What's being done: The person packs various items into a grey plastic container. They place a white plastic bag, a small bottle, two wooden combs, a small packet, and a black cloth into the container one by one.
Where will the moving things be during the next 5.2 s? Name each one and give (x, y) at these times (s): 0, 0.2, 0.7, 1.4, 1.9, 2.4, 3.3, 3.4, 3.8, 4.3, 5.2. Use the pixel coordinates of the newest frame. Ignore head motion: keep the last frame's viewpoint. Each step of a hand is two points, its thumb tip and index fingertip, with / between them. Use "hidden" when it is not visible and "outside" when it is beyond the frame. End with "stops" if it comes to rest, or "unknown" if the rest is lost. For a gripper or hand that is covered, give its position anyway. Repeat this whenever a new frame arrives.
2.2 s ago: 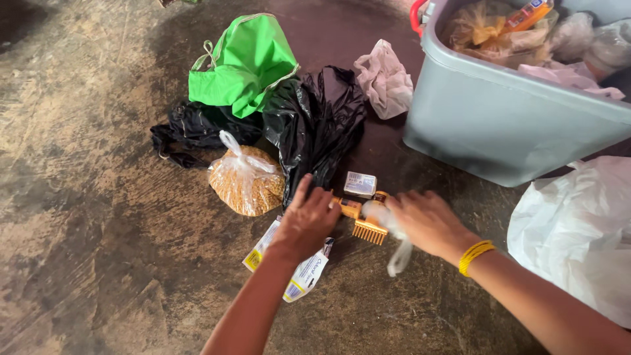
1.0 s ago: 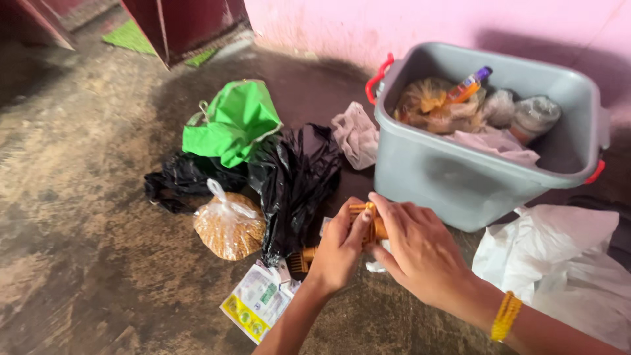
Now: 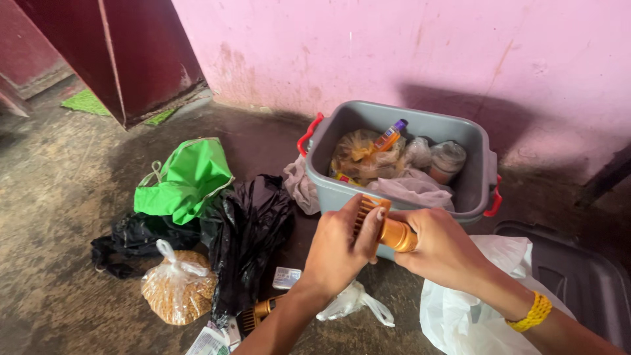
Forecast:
orange comb applicator bottle: (389, 230) (389, 227) (451, 147) (415, 131) (418, 133) (409, 133) (403, 151) (418, 142) (415, 143) (407, 138) (401, 136)
small orange bottle with purple cap: (389, 136) (389, 136) (389, 136) (389, 136) (389, 136) (389, 136) (389, 136) (389, 136) (389, 136) (386, 131) (368, 130)
left hand: (383, 211)/(379, 217) (385, 206)/(375, 204) (364, 149)/(350, 148) (359, 180)/(362, 170) (366, 192)/(362, 179) (367, 188)/(361, 177) (367, 183)/(360, 176) (366, 183)/(359, 177) (373, 168)/(366, 138) (377, 173)/(376, 146) (384, 174)/(376, 140)
right hand: (396, 253)/(381, 224) (391, 254)/(379, 235) (455, 143)/(438, 151) (410, 132)/(417, 135) (411, 131)/(430, 128) (410, 128)/(430, 110) (411, 136)/(412, 124) (429, 134)/(440, 117) (426, 137)/(435, 125) (421, 128)/(418, 113) (408, 141)/(397, 123)

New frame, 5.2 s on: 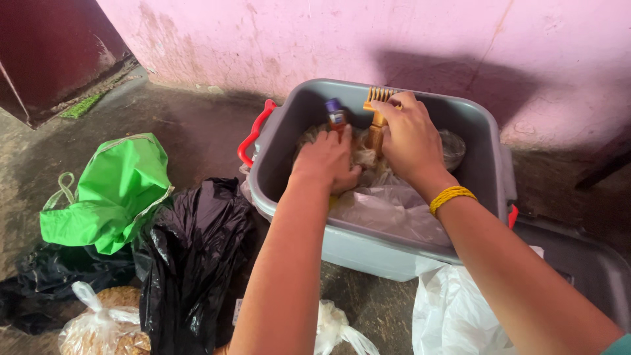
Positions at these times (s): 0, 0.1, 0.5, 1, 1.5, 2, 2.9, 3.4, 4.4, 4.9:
orange comb applicator bottle: (378, 118) (379, 117) (387, 108) (387, 126) (394, 118) stops
orange comb applicator bottle: hidden hidden hidden outside outside (257, 328) (285, 315) (333, 280) (347, 170) (344, 138)
left hand: (359, 170)/(348, 125) (357, 169)/(346, 129) (345, 161)/(335, 151) (332, 229)/(330, 204) (259, 313)/(254, 279) (241, 335)/(244, 321) (295, 316)/(287, 284) (320, 249)/(319, 221) (359, 198)/(346, 149) (352, 152)/(338, 125)
right hand: (388, 128)/(373, 104) (389, 133)/(372, 105) (390, 147)/(375, 111) (394, 161)/(384, 119) (245, 316)/(248, 274) (296, 290)/(296, 270) (330, 314)/(313, 267) (360, 275)/(343, 241) (339, 203)/(337, 161) (391, 167)/(401, 121)

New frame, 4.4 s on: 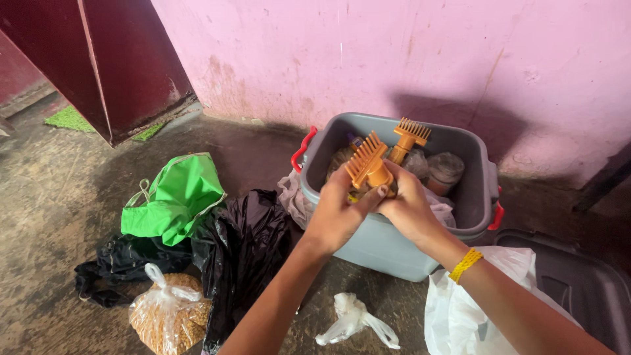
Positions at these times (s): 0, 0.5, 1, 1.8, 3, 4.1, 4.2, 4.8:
orange comb applicator bottle: (374, 168) (370, 151) (370, 141) (381, 142) (381, 137) (379, 143) stops
left hand: (381, 191)/(372, 158) (375, 164)/(366, 143) (369, 158)/(357, 121) (381, 149)/(364, 131) (381, 163)/(387, 142) (355, 192)/(353, 180) (349, 193)/(352, 186) (293, 257)/(304, 244)
right hand: (366, 199)/(364, 169) (405, 177)/(413, 142) (422, 155)/(429, 130) (418, 147)/(423, 128) (422, 149)/(425, 129) (392, 177)/(396, 150) (373, 184)/(378, 154) (360, 295)/(342, 275)

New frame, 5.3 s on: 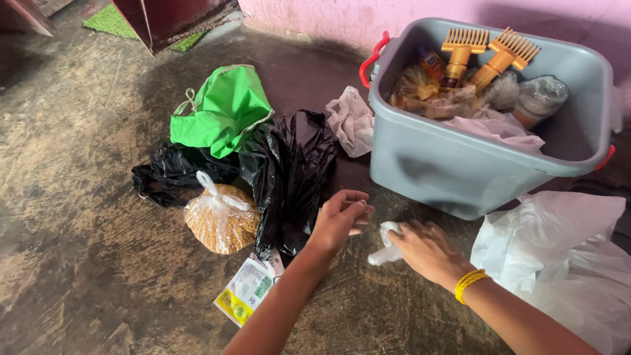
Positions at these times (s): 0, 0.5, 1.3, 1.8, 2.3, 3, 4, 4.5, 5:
small translucent white plastic bag: (388, 245) (418, 205) (473, 191) (482, 192) (490, 175) (480, 167) (521, 174) (509, 166) (519, 203)
left hand: (361, 203)/(367, 198) (400, 230)/(396, 210) (451, 198)/(455, 180) (456, 176)/(454, 164) (481, 185)/(467, 166) (480, 196)/(477, 175) (521, 182)/(526, 160) (489, 200)/(472, 197) (501, 198)/(474, 182)
right hand: (404, 250)/(393, 232) (421, 210)/(416, 213) (515, 150)/(480, 156) (482, 184)/(490, 168) (490, 180)/(495, 157) (499, 174)/(510, 158) (521, 157)/(524, 140) (543, 142)/(536, 139) (511, 162)/(502, 164)

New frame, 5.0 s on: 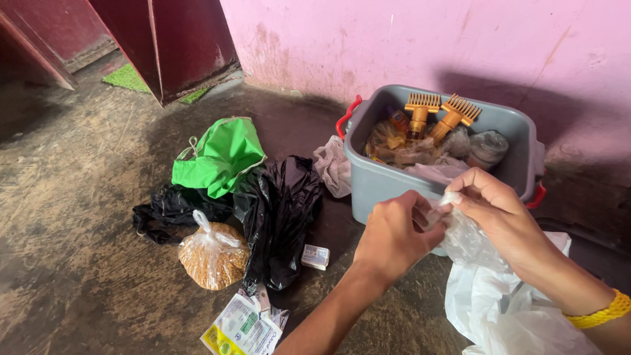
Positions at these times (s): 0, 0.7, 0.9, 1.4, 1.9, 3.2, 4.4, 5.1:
small translucent white plastic bag: (461, 231) (472, 225) (464, 223) (452, 229) (440, 232) (419, 260) (408, 234) (403, 259)
left hand: (444, 226)/(426, 213) (455, 216)/(440, 213) (448, 213)/(438, 212) (423, 206)/(416, 206) (415, 198)/(412, 205) (413, 211)/(423, 228) (356, 219)/(365, 219) (382, 240)/(396, 249)
right hand: (456, 197)/(450, 199) (461, 191)/(450, 189) (455, 193)/(441, 193) (449, 207)/(435, 206) (435, 228)/(436, 218) (419, 244)/(425, 230) (452, 249)/(431, 211) (444, 254)/(416, 234)

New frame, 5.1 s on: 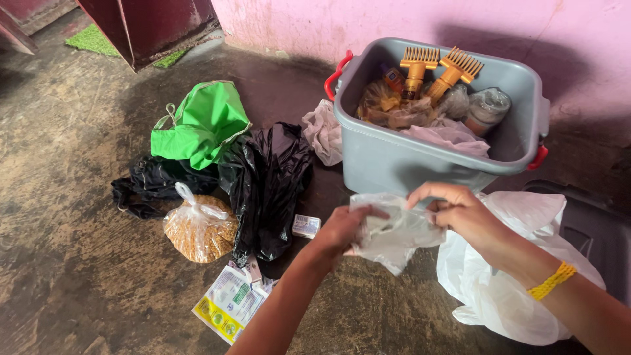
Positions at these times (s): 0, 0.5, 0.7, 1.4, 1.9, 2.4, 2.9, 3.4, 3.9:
small translucent white plastic bag: (394, 232) (403, 210) (409, 199) (416, 198) (416, 195) (413, 193) (441, 181) (494, 164) (433, 127)
left hand: (373, 212)/(388, 221) (387, 196)/(401, 208) (385, 184)/(401, 186) (397, 191)/(404, 185) (383, 178)/(401, 183) (378, 176)/(401, 177) (396, 182)/(387, 175) (408, 116)/(406, 106) (389, 13)/(410, 23)
right hand: (437, 224)/(409, 205) (412, 217)/(414, 192) (424, 209)/(420, 169) (439, 209)/(422, 169) (426, 210)/(414, 163) (423, 206)/(408, 163) (472, 191)/(455, 155) (572, 157)/(551, 114) (532, 144)/(540, 138)

